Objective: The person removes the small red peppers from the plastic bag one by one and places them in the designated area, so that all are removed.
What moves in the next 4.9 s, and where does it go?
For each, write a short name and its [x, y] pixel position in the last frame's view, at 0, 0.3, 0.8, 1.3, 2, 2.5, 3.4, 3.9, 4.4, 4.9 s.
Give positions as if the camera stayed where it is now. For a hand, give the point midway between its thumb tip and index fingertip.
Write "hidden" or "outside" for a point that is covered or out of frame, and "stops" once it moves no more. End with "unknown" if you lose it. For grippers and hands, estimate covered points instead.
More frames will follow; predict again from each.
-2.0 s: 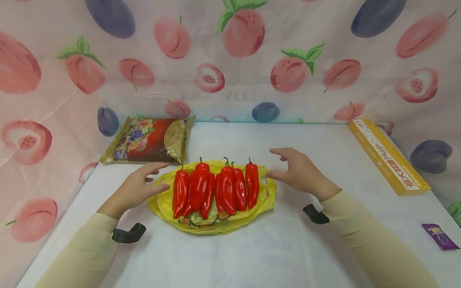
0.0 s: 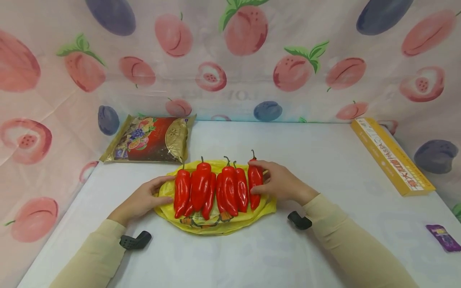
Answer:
small red pepper: [255, 182] [263, 171] [303, 163] [335, 169] [360, 170] [363, 170] [366, 167] [359, 169] [361, 169] [365, 167]
right hand: [250, 177] [258, 166] [298, 156] [333, 160] [354, 162] [361, 162] [365, 159] [363, 161] [360, 163] [365, 160]

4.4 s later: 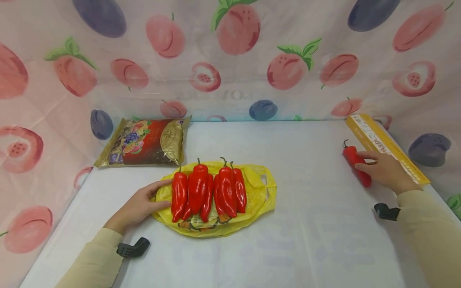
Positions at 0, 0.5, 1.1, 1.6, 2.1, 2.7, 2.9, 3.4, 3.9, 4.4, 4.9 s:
right hand: [355, 159] [361, 156] [364, 154] [353, 149] [321, 148] [266, 166] [252, 173] [229, 184] [223, 186] stops

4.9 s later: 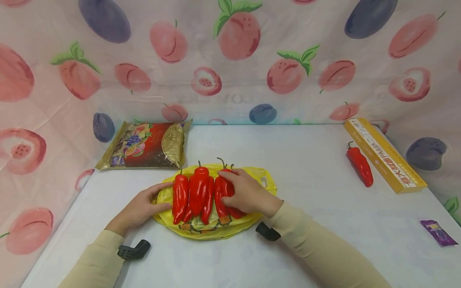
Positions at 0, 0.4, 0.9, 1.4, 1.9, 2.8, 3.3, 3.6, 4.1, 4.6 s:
small red pepper: [228, 190] [229, 188] [235, 179] [257, 167] [290, 162] [336, 161] [343, 165] stops
right hand: [221, 187] [223, 187] [229, 179] [254, 165] [288, 159] [333, 156] [339, 159] [341, 160] [340, 160] [343, 163]

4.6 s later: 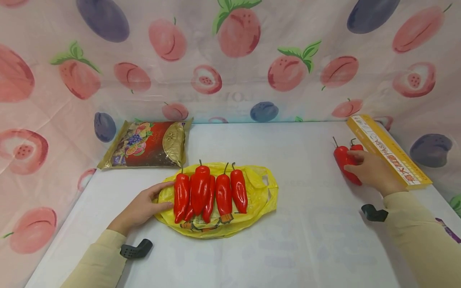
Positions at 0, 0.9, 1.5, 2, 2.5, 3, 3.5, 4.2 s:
right hand: [346, 161] [348, 157] [332, 142] [275, 154] [231, 167] [208, 175] [197, 180] [194, 181]

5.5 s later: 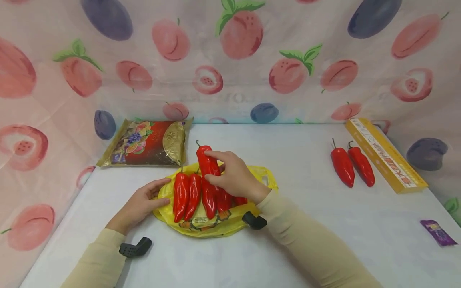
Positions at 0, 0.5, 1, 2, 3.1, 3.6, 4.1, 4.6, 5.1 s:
small red pepper: [209, 166] [235, 162] [280, 162] [321, 167] [324, 168] stops
right hand: [207, 164] [233, 160] [277, 157] [320, 162] [322, 164] [322, 164] [333, 147] [294, 148] [230, 164]

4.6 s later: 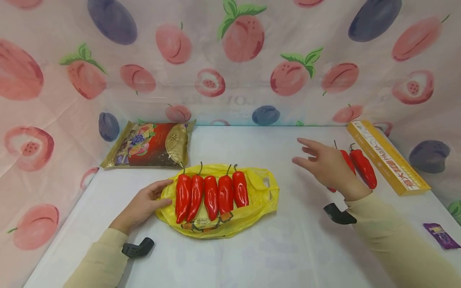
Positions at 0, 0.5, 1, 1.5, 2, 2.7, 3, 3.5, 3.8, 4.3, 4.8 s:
small red pepper: [183, 197] [183, 197] [183, 197] [183, 196] [179, 198] [176, 202] [178, 201] [188, 190] [197, 184] [225, 173] [261, 168]
right hand: [295, 150] [231, 166] [194, 179] [183, 187] [177, 189] [172, 191] [173, 189] [182, 179] [192, 175] [221, 164] [257, 157]

